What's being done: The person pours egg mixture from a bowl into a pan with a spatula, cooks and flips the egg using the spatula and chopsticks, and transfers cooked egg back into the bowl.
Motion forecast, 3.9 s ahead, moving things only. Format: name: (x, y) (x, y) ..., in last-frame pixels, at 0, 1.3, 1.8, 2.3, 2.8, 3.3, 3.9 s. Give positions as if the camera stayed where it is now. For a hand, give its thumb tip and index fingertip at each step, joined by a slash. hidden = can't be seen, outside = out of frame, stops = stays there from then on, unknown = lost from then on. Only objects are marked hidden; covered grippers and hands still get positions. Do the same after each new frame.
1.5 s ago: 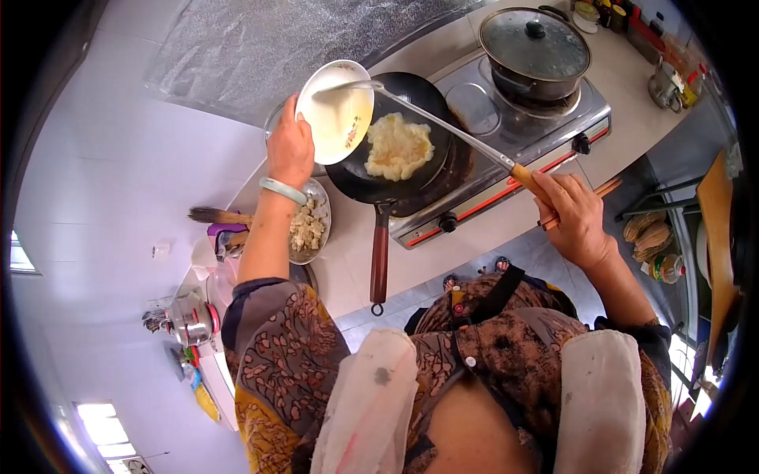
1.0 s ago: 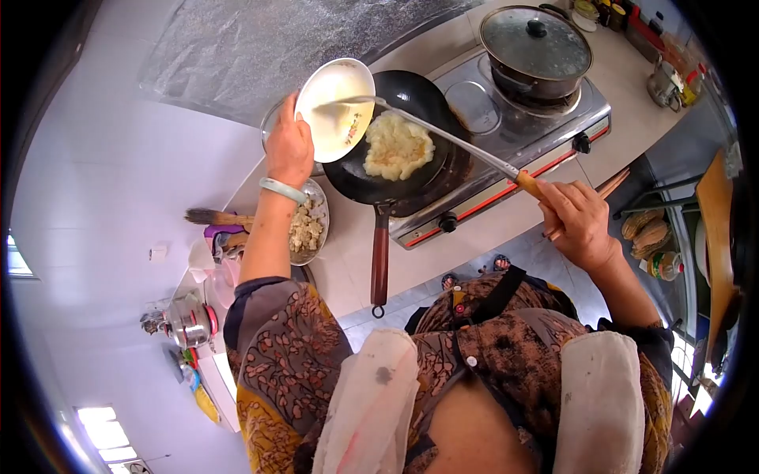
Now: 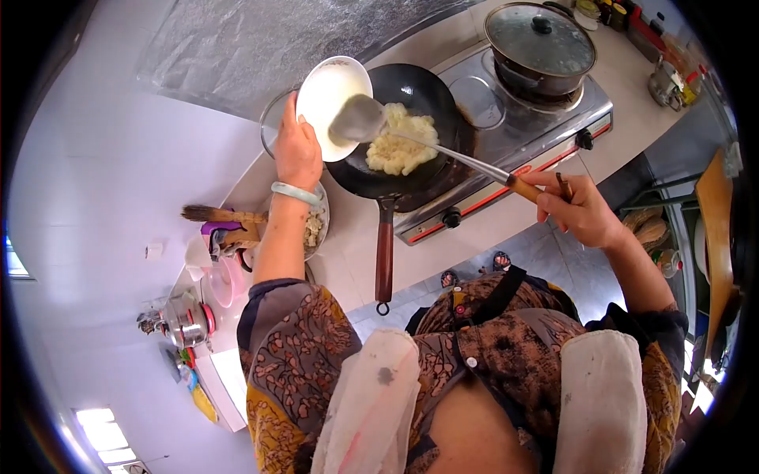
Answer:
white floral bowl: (333, 108) (338, 112) (335, 111) (335, 109) (341, 109) (332, 109) (308, 146)
metal spatula with wooden handle: (451, 153) (450, 146) (451, 157) (447, 160) (450, 148) (457, 155) (424, 104)
pair of wooden chopsticks: (572, 207) (577, 204) (565, 218) (559, 214) (562, 212) (557, 151) (530, 45)
left hand: (302, 117)/(292, 92) (310, 121)/(301, 94) (308, 121)/(299, 94) (308, 121)/(298, 90) (320, 122)/(310, 90) (310, 122)/(295, 91) (275, 169)/(275, 159)
right hand: (540, 197)/(522, 181) (548, 205)/(530, 178) (540, 216)/(527, 188) (535, 214)/(520, 189) (542, 210)/(525, 184) (537, 207)/(521, 183) (464, 68)/(457, 57)

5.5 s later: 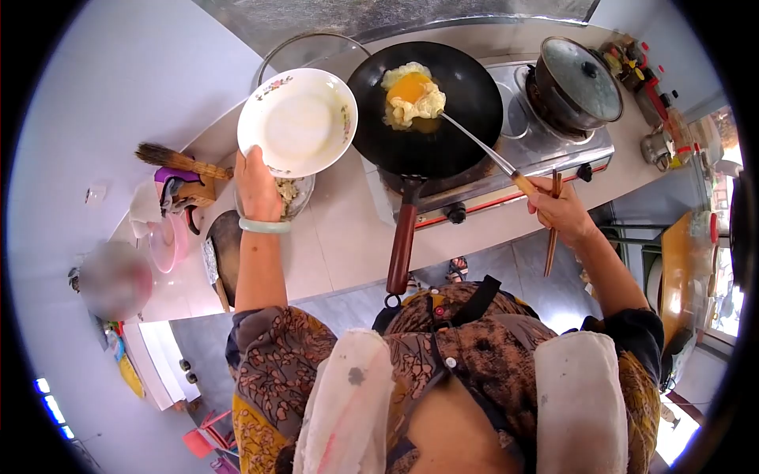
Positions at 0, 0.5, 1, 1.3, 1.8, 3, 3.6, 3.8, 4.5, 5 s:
white floral bowl: (298, 122) (299, 123) (295, 128) (296, 123) (317, 112) (330, 99) (327, 96) (326, 94) (333, 101) (320, 102)
metal spatula with wooden handle: (473, 139) (496, 127) (450, 103) (447, 132) (461, 175) (495, 161) (482, 149) (478, 151) (533, 105) (502, 148)
pair of wooden chopsticks: (553, 224) (592, 194) (585, 102) (587, 114) (627, 173) (636, 205) (619, 182) (615, 183) (649, 74) (606, 163)
yellow fried egg: (413, 96) (427, 109) (415, 119) (415, 127) (417, 143) (419, 140) (426, 136) (424, 134) (419, 134) (418, 129)
left hand: (255, 147)/(261, 133) (258, 146)/(261, 133) (254, 152)/(261, 136) (255, 145)/(260, 130) (272, 132)/(277, 115) (285, 118)/(289, 104) (280, 116)/(286, 102) (279, 113)/(285, 99) (284, 119)/(292, 105) (274, 121)/(282, 106)
right hand: (532, 194)/(520, 182) (563, 171)/(551, 160) (539, 126)/(521, 106) (543, 158)/(510, 133) (551, 224)/(538, 198) (590, 205)/(563, 181) (568, 194)/(540, 171) (563, 192)/(539, 170) (604, 91)/(598, 87) (559, 165)/(565, 165)

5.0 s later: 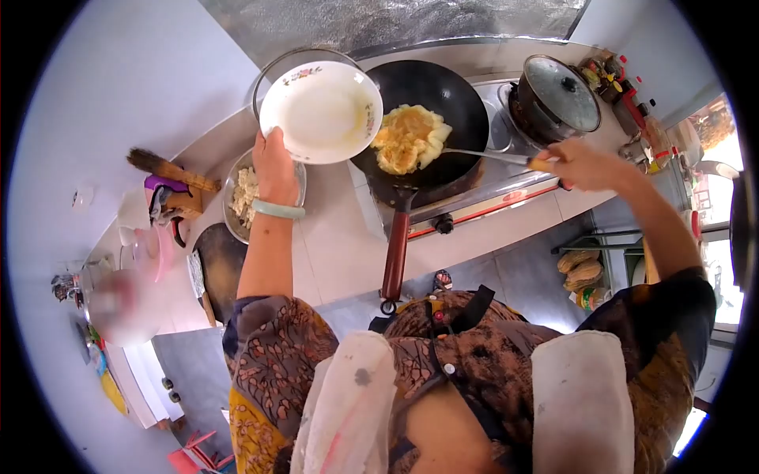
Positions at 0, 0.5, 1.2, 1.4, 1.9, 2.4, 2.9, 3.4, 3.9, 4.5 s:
white floral bowl: (321, 111) (318, 112) (318, 115) (319, 115) (322, 114) (330, 115) (333, 114) (330, 114) (315, 117) (305, 122)
metal spatula with wooden handle: (486, 154) (458, 154) (446, 149) (448, 150) (472, 143) (494, 154) (498, 148) (504, 150) (505, 122) (459, 75)
pair of wooden chopsticks: (581, 161) (526, 195) (521, 215) (521, 219) (536, 228) (552, 240) (556, 243) (576, 232) (603, 165) (556, 61)
yellow fried egg: (409, 139) (402, 128) (401, 120) (403, 121) (415, 123) (421, 130) (424, 132) (424, 131) (420, 129) (417, 127)
left hand: (278, 126)/(285, 113) (274, 124)/(278, 116) (275, 127)/(276, 119) (276, 127)/(278, 119) (278, 126)/(283, 116) (287, 124)/(290, 116) (288, 122)/(290, 116) (289, 124)/(292, 114) (274, 129)/(277, 118) (262, 138)/(266, 126)
right hand: (539, 166)/(544, 168) (504, 186)/(503, 178) (494, 190)/(486, 180) (495, 192)/(487, 181) (524, 176)/(510, 174) (551, 193)/(532, 189) (560, 191)/(537, 190) (570, 202)/(545, 190) (581, 163)/(563, 138) (523, 73)/(511, 65)

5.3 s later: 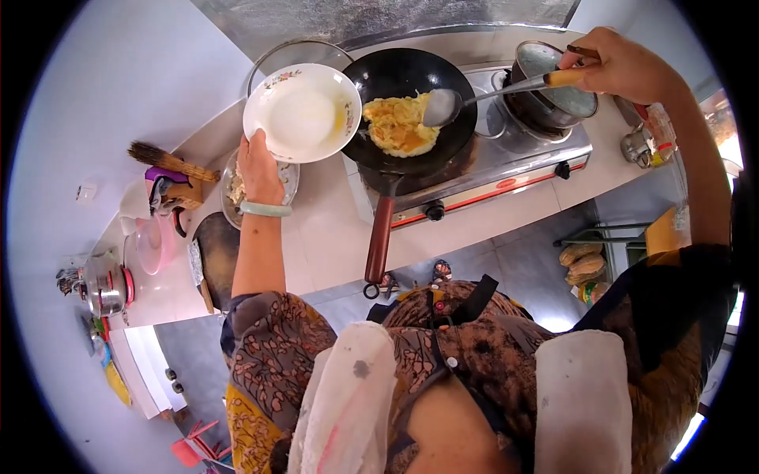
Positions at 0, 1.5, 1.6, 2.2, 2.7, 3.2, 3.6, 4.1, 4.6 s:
metal spatula with wooden handle: (502, 91) (447, 140) (446, 139) (462, 128) (459, 152) (462, 153) (475, 158) (482, 156) (494, 154)
pair of wooden chopsticks: (611, 60) (521, 220) (516, 218) (538, 212) (570, 199) (598, 173) (617, 191) (635, 184) (648, 182)
yellow fried egg: (402, 124) (403, 106) (399, 104) (402, 96) (404, 122) (402, 129) stops
right hand: (585, 78)/(575, 63) (503, 181)/(497, 184) (499, 179)/(491, 180) (518, 181)/(506, 171) (536, 208)/(523, 174) (556, 193)/(525, 168) (570, 210)/(541, 179) (589, 201)/(552, 172) (602, 193)/(566, 170)

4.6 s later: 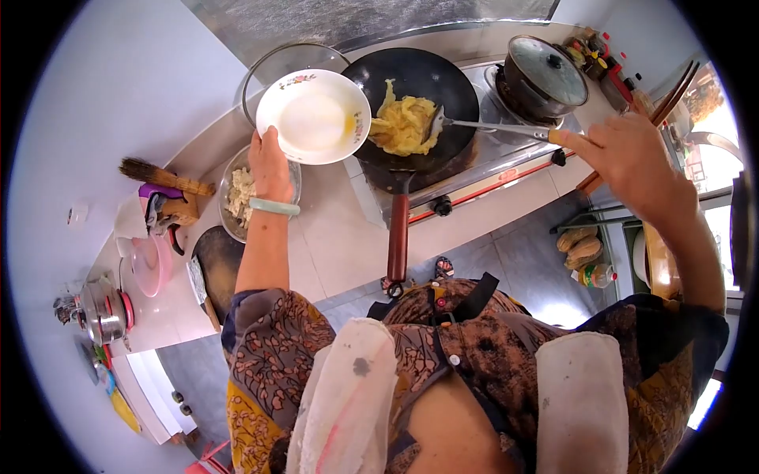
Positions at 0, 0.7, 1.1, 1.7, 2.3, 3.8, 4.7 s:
white floral bowl: (313, 116) (297, 126) (291, 138) (288, 136) (289, 135) (288, 139) (294, 136)
metal spatula with wooden handle: (498, 127) (505, 77) (499, 93) (448, 127) (452, 127) (470, 154) (472, 97)
pair of wooden chopsticks: (644, 133) (596, 71) (578, 46) (533, 179) (534, 194) (587, 188) (585, 139)
yellow fried egg: (403, 123) (401, 121) (401, 121) (385, 105) (387, 94) (403, 111) (398, 110)
left hand: (271, 126)/(274, 118) (256, 142)/(261, 131) (251, 154)/(255, 146) (246, 151)/(252, 144) (250, 153)/(253, 144) (249, 155)/(250, 148) (252, 150)/(255, 143)
right hand: (603, 151)/(567, 132) (565, 75)/(559, 62) (554, 61)/(556, 63) (502, 160)/(495, 157) (511, 170)/(497, 161) (557, 202)/(533, 172) (549, 147)/(529, 115)

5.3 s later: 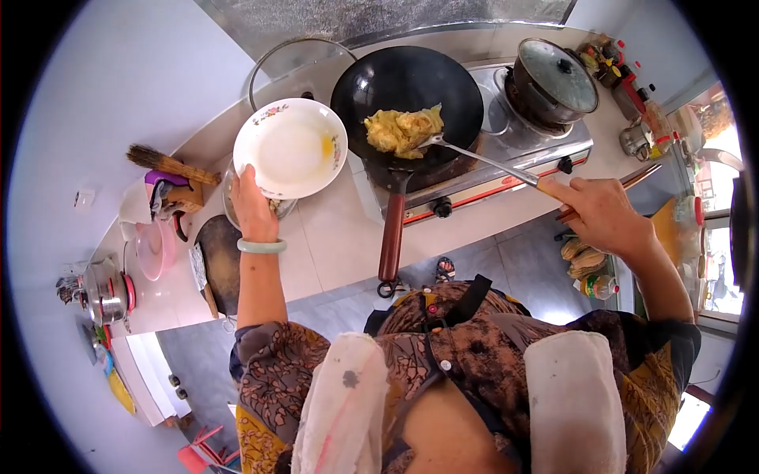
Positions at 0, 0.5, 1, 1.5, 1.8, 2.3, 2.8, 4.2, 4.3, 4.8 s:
metal spatula with wooden handle: (489, 162) (471, 149) (461, 157) (446, 120) (458, 140) (522, 138) (454, 125) (445, 135) (446, 135) (478, 122)
pair of wooden chopsticks: (608, 193) (579, 183) (579, 190) (557, 151) (577, 167) (649, 163) (561, 168) (524, 203) (524, 205) (561, 208)
yellow fried egg: (402, 130) (399, 115) (405, 125) (406, 120) (408, 128) (407, 126) (383, 94) (384, 97) (384, 96) (414, 76)
right hand: (573, 210)/(549, 184) (544, 194)/(518, 167) (540, 206)/(516, 177) (518, 162)/(492, 136) (535, 183)/(509, 158) (609, 183)/(586, 154) (528, 174)/(503, 146) (499, 166)/(492, 167) (499, 172)/(492, 175) (537, 179)/(529, 168)

